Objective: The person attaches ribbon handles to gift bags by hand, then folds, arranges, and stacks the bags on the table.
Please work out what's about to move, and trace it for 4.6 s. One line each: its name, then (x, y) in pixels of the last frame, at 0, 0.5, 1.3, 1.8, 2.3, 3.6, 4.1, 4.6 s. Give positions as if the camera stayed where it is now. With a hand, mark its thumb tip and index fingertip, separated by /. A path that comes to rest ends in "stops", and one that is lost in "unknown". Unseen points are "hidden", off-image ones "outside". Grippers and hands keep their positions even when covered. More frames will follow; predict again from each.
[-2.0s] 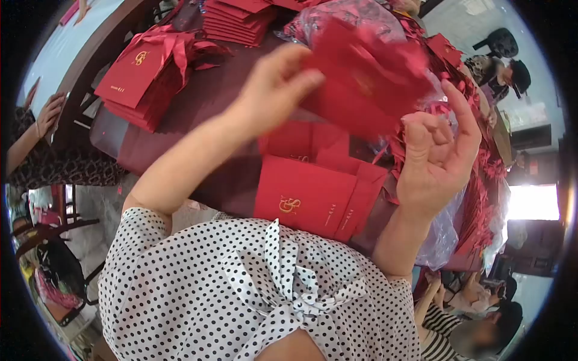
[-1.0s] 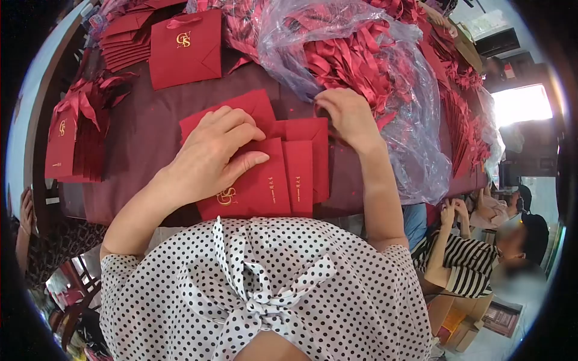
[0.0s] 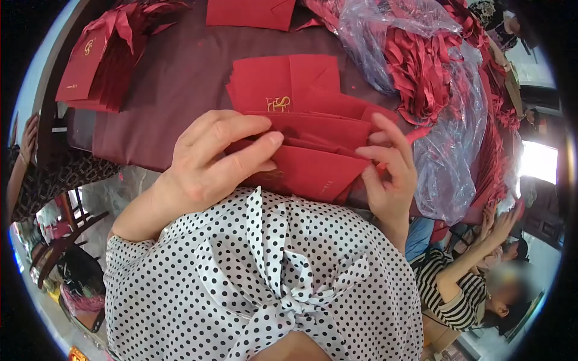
red gift bag with gold logo: (303, 171) (284, 159) (310, 164) (321, 181) (327, 168) (271, 134) (284, 125) (272, 117)
stack of flat red gift bags: (321, 131) (325, 116) (329, 125) (331, 152) (342, 144) (281, 121) (286, 112) (273, 107)
red satin ribbon: (414, 137) (409, 141) (406, 144) (403, 145) (409, 140) (399, 148) (393, 146) (385, 150)
left hand: (265, 161)/(275, 135) (266, 127)/(263, 115) (261, 169)/(254, 125) (274, 212)/(287, 157) (278, 173)/(287, 151) (253, 129)/(228, 94) (263, 115)/(237, 85) (243, 121)/(215, 94)
right hand: (359, 159)/(363, 149) (338, 145)/(338, 132) (352, 188)/(355, 178) (357, 193)/(362, 187) (370, 180)/(372, 175) (327, 137)/(331, 128) (328, 128)/(329, 121) (326, 98)/(324, 99)

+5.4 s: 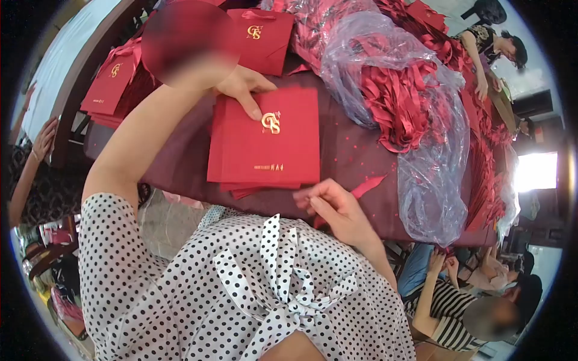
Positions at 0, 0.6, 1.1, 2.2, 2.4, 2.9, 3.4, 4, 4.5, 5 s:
red gift bag with gold logo: (269, 137) (289, 159) (284, 163) (284, 172) (279, 173) (275, 168) (279, 167) (285, 169) (282, 160) (283, 159)
stack of flat red gift bags: (262, 140) (284, 100) stops
red satin ribbon: (363, 189) (379, 167) (373, 166) (323, 130) (316, 132) (321, 136) (324, 132) (334, 149) (351, 162) (335, 160)
left hand: (257, 121)/(279, 111) (285, 137)/(292, 110) (293, 128)/(292, 107) (303, 134)/(304, 130) (298, 127)/(300, 121) (307, 128)/(311, 119) (313, 108)/(306, 109) (279, 130)/(279, 116) (271, 125)/(255, 116) (262, 123)/(257, 117)
right hand: (312, 198)/(308, 196) (322, 147)/(325, 142) (312, 152)/(315, 144) (320, 144)/(324, 132) (316, 145)/(322, 136) (315, 142)/(325, 136) (325, 139)/(336, 132) (345, 100)/(341, 99) (375, 204)/(378, 201) (384, 199)/(381, 186)

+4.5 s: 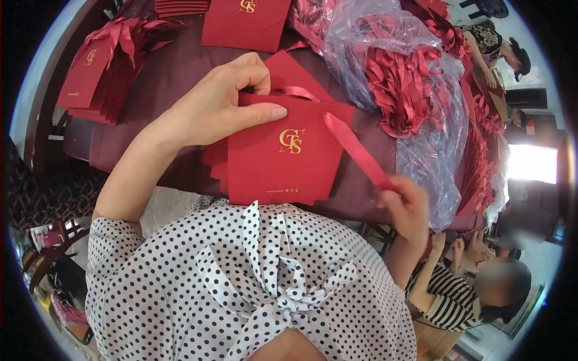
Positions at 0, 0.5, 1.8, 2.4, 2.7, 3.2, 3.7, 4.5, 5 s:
red gift bag with gold logo: (284, 151) (284, 148) (297, 164) (289, 162) (288, 164) (275, 171) (294, 169) (299, 166) (325, 152)
red satin ribbon: (354, 149) (341, 149) (316, 121) (296, 101) (301, 102) (302, 98) (315, 111) (306, 109) (298, 79)
left hand: (273, 111)/(253, 100) (260, 107)/(254, 100) (279, 118)/(278, 116) (275, 107)/(282, 110) (284, 118)/(273, 119) (274, 146)/(271, 138) (271, 146)/(277, 145) (297, 99)/(283, 96) (276, 42)/(272, 52)
right hand: (378, 194)/(381, 191) (386, 188)/(385, 176) (311, 101)/(312, 97) (293, 131)/(296, 125) (295, 133)/(301, 130) (285, 153)/(289, 134) (287, 156)/(300, 146) (296, 161)/(306, 145) (323, 188)/(346, 162)

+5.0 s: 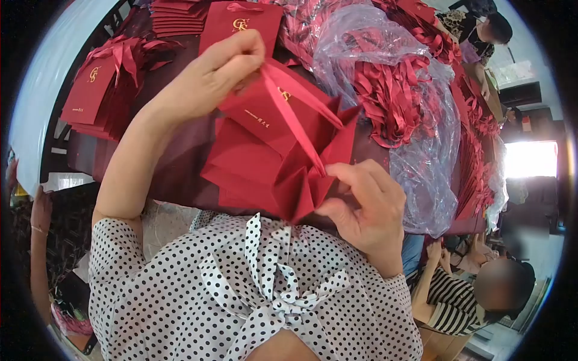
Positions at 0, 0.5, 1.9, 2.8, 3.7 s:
red gift bag with gold logo: (312, 167) (339, 169) (269, 163) (262, 179) (265, 186)
red satin ribbon: (284, 99) (317, 114) (272, 84) (269, 104) (277, 111)
red satin ribbon: hidden hidden hidden (433, 153) (294, 147)
left hand: (263, 65)/(259, 75) (290, 154)/(300, 49) (280, 116)/(277, 106) (276, 135)/(271, 138) (276, 157)/(272, 151)
right hand: (311, 201)/(332, 176) (395, 127)/(353, 111) (424, 153)/(424, 148) (489, 231)/(497, 223) (291, 157)/(296, 156)

